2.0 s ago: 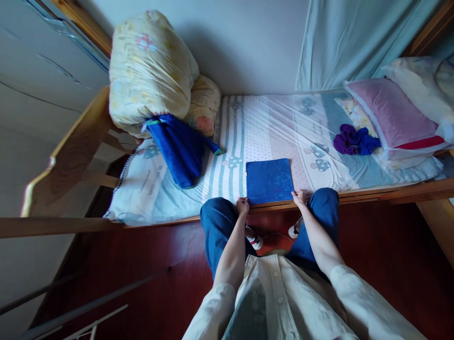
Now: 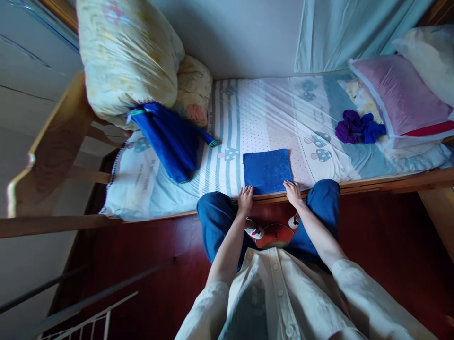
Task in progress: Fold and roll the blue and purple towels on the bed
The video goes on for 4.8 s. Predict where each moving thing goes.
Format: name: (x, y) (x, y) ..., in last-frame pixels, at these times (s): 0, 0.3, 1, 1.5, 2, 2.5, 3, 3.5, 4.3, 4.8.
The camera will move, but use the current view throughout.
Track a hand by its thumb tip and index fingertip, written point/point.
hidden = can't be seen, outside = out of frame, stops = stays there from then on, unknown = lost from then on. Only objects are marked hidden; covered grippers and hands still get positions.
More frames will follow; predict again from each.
left hand: (249, 195)/(254, 186) (249, 193)/(254, 186) (247, 197)/(254, 192) (246, 186)/(247, 185) (243, 188)/(244, 189) (243, 189)/(244, 190) (243, 188)/(245, 189) (256, 193)/(256, 185) (249, 192)/(254, 183) (248, 197)/(256, 189)
right hand: (288, 188)/(280, 182) (287, 186)/(280, 183) (289, 190)/(283, 186) (286, 180)/(287, 178) (288, 177)/(289, 183) (289, 179)/(289, 183) (289, 179)/(289, 182) (282, 184)/(281, 181) (286, 184)/(279, 179) (287, 190)/(281, 185)

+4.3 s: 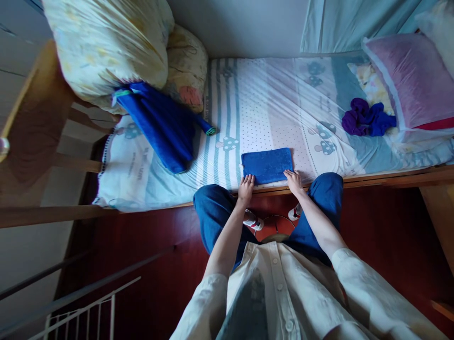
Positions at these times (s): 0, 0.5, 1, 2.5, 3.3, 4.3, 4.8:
left hand: (250, 184)/(255, 175) (249, 189)/(256, 182) (246, 186)/(250, 178) (242, 178)/(240, 178) (257, 184)/(254, 174) (247, 189)/(252, 178) (244, 188)/(249, 179)
right hand: (288, 177)/(281, 171) (289, 184)/(283, 178) (289, 179)/(286, 173) (287, 167)/(293, 172) (287, 177)/(284, 170) (290, 179)/(284, 174) (291, 179)/(287, 174)

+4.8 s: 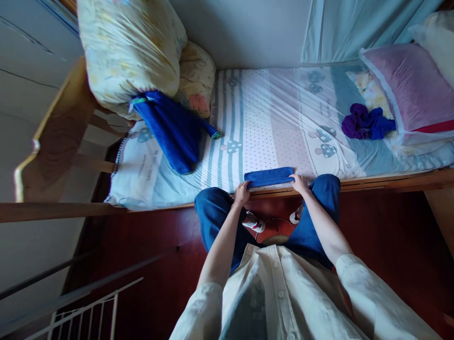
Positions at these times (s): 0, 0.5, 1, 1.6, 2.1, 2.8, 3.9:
blue folded towel: (270, 177) (268, 175) (268, 175) (269, 174) (260, 163) (170, 152) (168, 149)
left hand: (246, 189)/(251, 180) (244, 177)/(244, 178) (244, 176)/(244, 178) (248, 176)/(244, 175) (248, 161)/(248, 156) (195, 169)/(180, 164) (189, 170)/(170, 164)
right hand: (292, 181)/(288, 176) (289, 168)/(291, 171) (288, 167)/(290, 172) (290, 169)/(294, 167) (253, 171)/(248, 157) (135, 152)/(149, 149) (151, 159)/(164, 139)

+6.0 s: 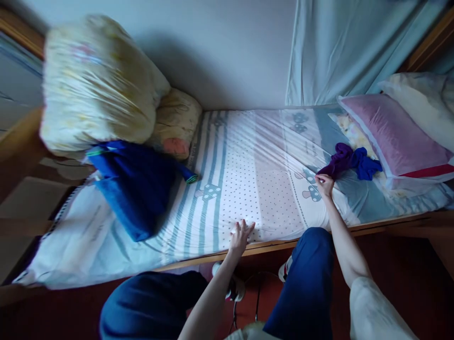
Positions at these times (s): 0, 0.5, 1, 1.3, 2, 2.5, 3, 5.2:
purple towel: (336, 161) (306, 231) outside outside outside (275, 322) (236, 323) (184, 305)
left hand: (245, 242)/(254, 223) (264, 244)/(270, 224) outside outside unknown
right hand: (314, 177)/(313, 177) (278, 258)/(281, 255) outside outside unknown

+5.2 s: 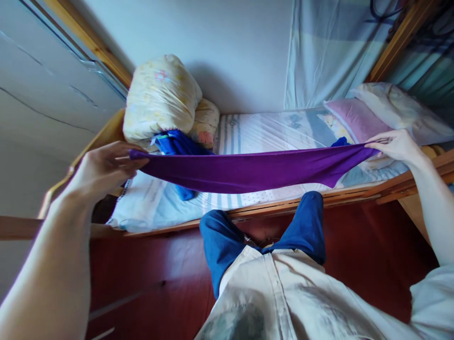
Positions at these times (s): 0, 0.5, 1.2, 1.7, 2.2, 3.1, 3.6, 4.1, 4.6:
purple towel: (252, 171) (260, 178) (253, 138) (267, 161) (269, 165) (272, 169) (268, 160) stops
left hand: (157, 160)/(145, 156) (168, 160)/(159, 171) (178, 129)/(179, 134) (216, 188)/(218, 190) (221, 200)/(226, 200) (227, 200)/(228, 202) (255, 187)/(254, 180) stops
right hand: (362, 145)/(363, 142) (357, 148)/(363, 148) (326, 131)/(322, 129) (316, 173)/(311, 173) (318, 182)/(312, 182) (322, 190)/(317, 190) (258, 182)/(255, 175) (284, 180)/(280, 175) (307, 175)/(305, 169)

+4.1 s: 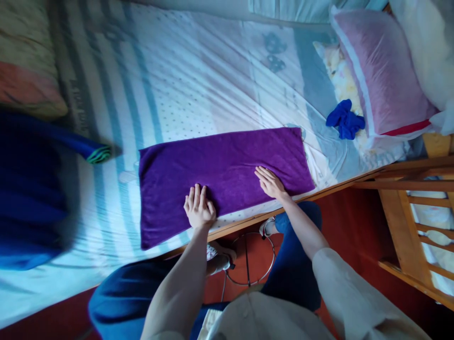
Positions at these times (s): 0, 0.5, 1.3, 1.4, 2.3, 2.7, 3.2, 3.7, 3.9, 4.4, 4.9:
left hand: (209, 201)/(204, 184) (209, 201)/(204, 184) (209, 199)/(206, 184) (209, 199)/(206, 184) (200, 192)/(200, 175) (193, 166)/(186, 151) (173, 164)/(160, 148) (220, 186)/(218, 169) stops
right hand: (261, 180)/(252, 171) (295, 169)/(291, 158) (234, 185)/(238, 171) (236, 185)/(239, 170) (236, 186)/(238, 171) (236, 186)/(238, 171) (235, 186)/(238, 171) (235, 186)/(238, 171) (236, 187)/(237, 172) (269, 159)/(266, 149) (249, 159)/(245, 147)

